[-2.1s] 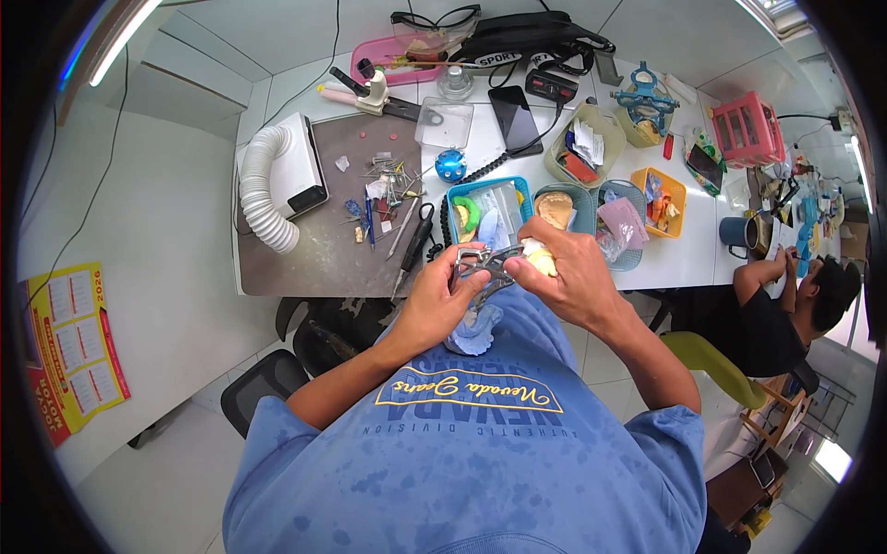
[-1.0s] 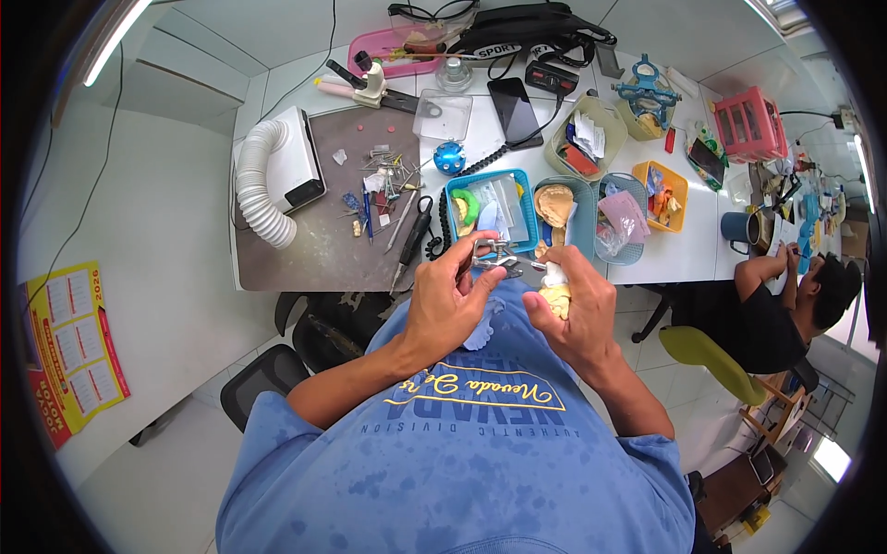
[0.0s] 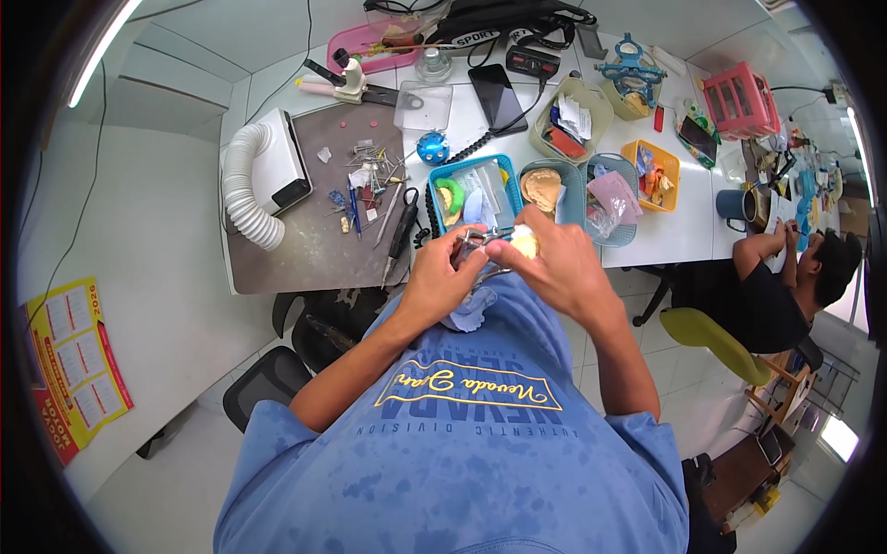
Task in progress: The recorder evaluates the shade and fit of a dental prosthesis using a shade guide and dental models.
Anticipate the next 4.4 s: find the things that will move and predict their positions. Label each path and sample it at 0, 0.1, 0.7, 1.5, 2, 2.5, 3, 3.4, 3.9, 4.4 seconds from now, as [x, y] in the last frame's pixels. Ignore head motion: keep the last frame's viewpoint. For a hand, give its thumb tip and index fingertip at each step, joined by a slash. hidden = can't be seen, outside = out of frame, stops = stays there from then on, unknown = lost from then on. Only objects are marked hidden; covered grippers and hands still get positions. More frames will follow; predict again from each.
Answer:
metal articulator with dental models: [485, 263] [486, 259] [469, 206] [586, 166] [580, 116] stops
left hand: [484, 253]/[482, 232] [474, 242]/[482, 232] [421, 166]/[437, 153] [428, 197]/[428, 176] [340, 233]/[330, 230] [332, 229]/[329, 225] [453, 131]/[453, 123] [550, 110]/[555, 108] [545, 113]/[547, 110] [541, 125]/[540, 125]
right hand: [486, 251]/[529, 240] [492, 230]/[526, 233] [482, 215]/[504, 182] [567, 182]/[605, 150] [574, 132]/[602, 106] [582, 132]/[596, 93] [584, 147]/[613, 128] [589, 146]/[612, 125] [582, 150]/[593, 138] [582, 149]/[589, 140]

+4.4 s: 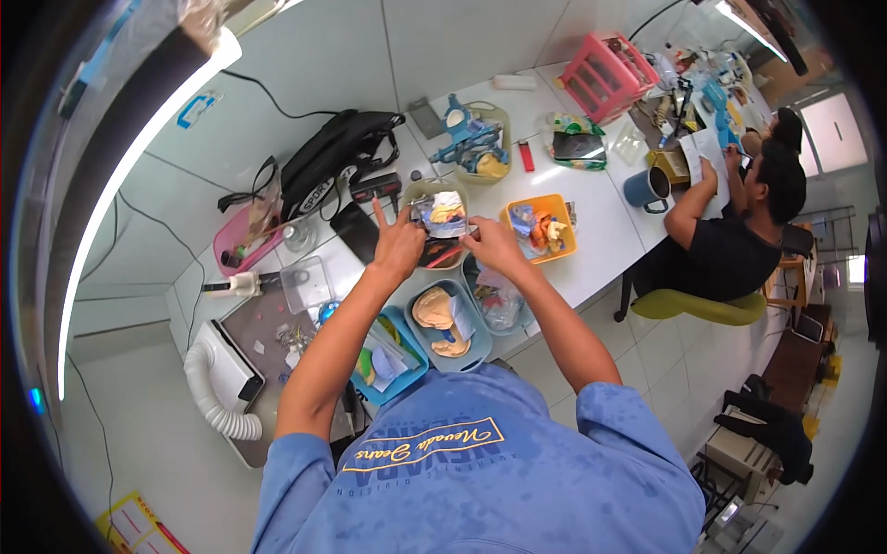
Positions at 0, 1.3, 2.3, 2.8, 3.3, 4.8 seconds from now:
metal articulator with dental models: [442, 213] [429, 215] [391, 396] [494, 452] [579, 474] [736, 417]
pale green plastic basket: [437, 230] [424, 232] [382, 414] [478, 465] [564, 485] [736, 419]
left hand: [414, 238]/[414, 236] [393, 248]/[371, 225] [343, 409]/[369, 370] [448, 458]/[461, 397] [553, 481]/[560, 437] [748, 400]/[738, 405]
right hand: [460, 240]/[466, 223] [473, 247]/[472, 246] [462, 419]/[469, 409] [498, 441]/[498, 435] [527, 427]/[523, 422] [584, 446]/[577, 446]

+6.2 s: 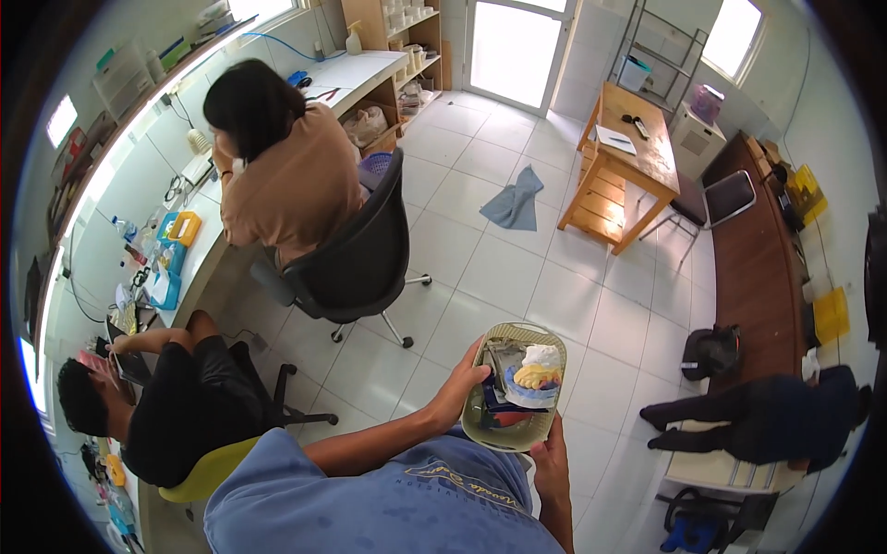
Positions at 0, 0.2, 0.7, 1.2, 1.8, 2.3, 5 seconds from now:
metal articulator with dental models: [529, 371] [548, 287] [506, 153] [454, 98] [377, 89] [290, 115] hidden
pale green plastic basket: [514, 388] [538, 304] [506, 164] [455, 105] [380, 89] [296, 109] [260, 132]
left hand: [488, 370]/[498, 341] [516, 288]/[515, 271] [487, 157]/[479, 155] [443, 105]/[430, 114] [371, 101]/[371, 107] [289, 122]/[287, 131] unknown
right hand: [537, 439]/[541, 402] [558, 339]/[562, 316] [536, 179]/[526, 164] [482, 110]/[472, 105] [401, 82]/[393, 85] [393, 87]/[390, 93] unknown

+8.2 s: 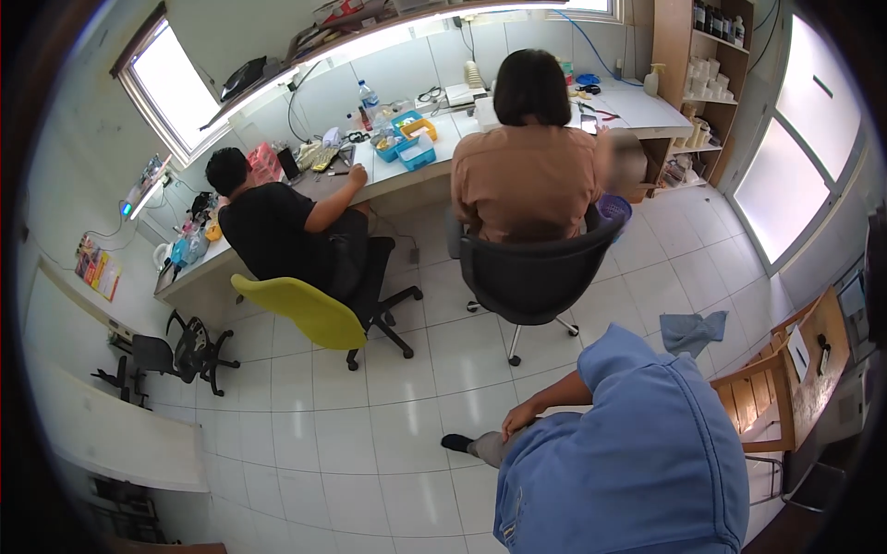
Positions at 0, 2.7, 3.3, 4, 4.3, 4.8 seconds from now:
bright blue basket with dental casts: [187, 249] [187, 249] [197, 253] [176, 255] [160, 285] [137, 349]
left hand: [445, 539]/[441, 535] [113, 296]/[112, 291] [196, 274]/[209, 271] [182, 270]/[190, 262] [168, 301]/[179, 292] [144, 368]/[152, 355]
right hand: [508, 438]/[504, 445] [116, 244]/[115, 224] [197, 245]/[204, 245] [178, 246]/[182, 246] [163, 275]/[168, 275] [138, 341]/[142, 341]

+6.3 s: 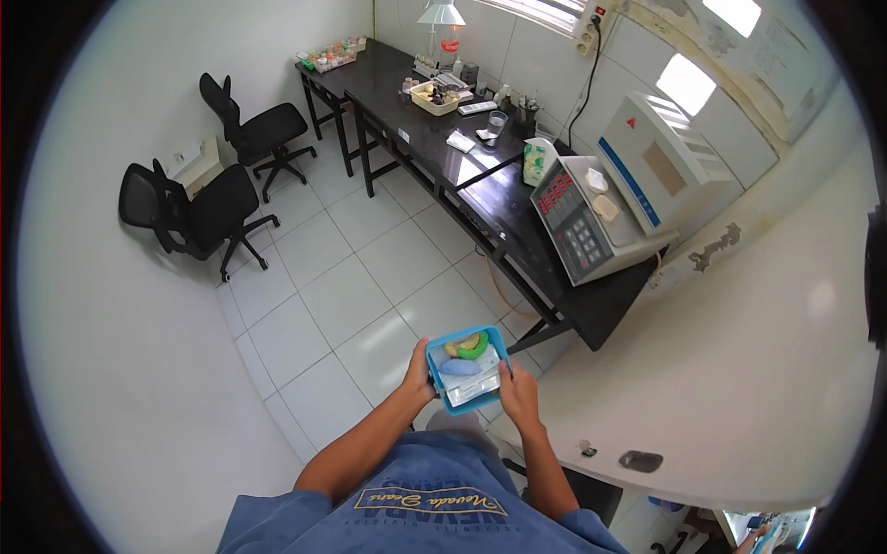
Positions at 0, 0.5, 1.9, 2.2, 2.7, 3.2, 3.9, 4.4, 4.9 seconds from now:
bright blue basket with dental casts: [468, 368] [450, 209] [471, 135] stops
black mesh-back office chair: [198, 216] [198, 216] [198, 216] [190, 205] [193, 200] [199, 199] [219, 214] [249, 237] [281, 232]
left hand: [425, 335]/[461, 343] [412, 201]/[426, 207] [145, 258]/[130, 283] [128, 246]/[125, 258] [126, 247]/[123, 261] [142, 250]/[136, 262] [176, 264]/[169, 269] [194, 302]/[183, 304] [182, 238]/[162, 252]
right hand: [502, 362]/[500, 354] [476, 212]/[476, 218] [427, 138]/[428, 137] [445, 37]/[449, 30] [468, 6]/outside [446, 13]/outside [482, 119]/[484, 112] [405, 162]/[403, 159] [405, 205]/[406, 208]

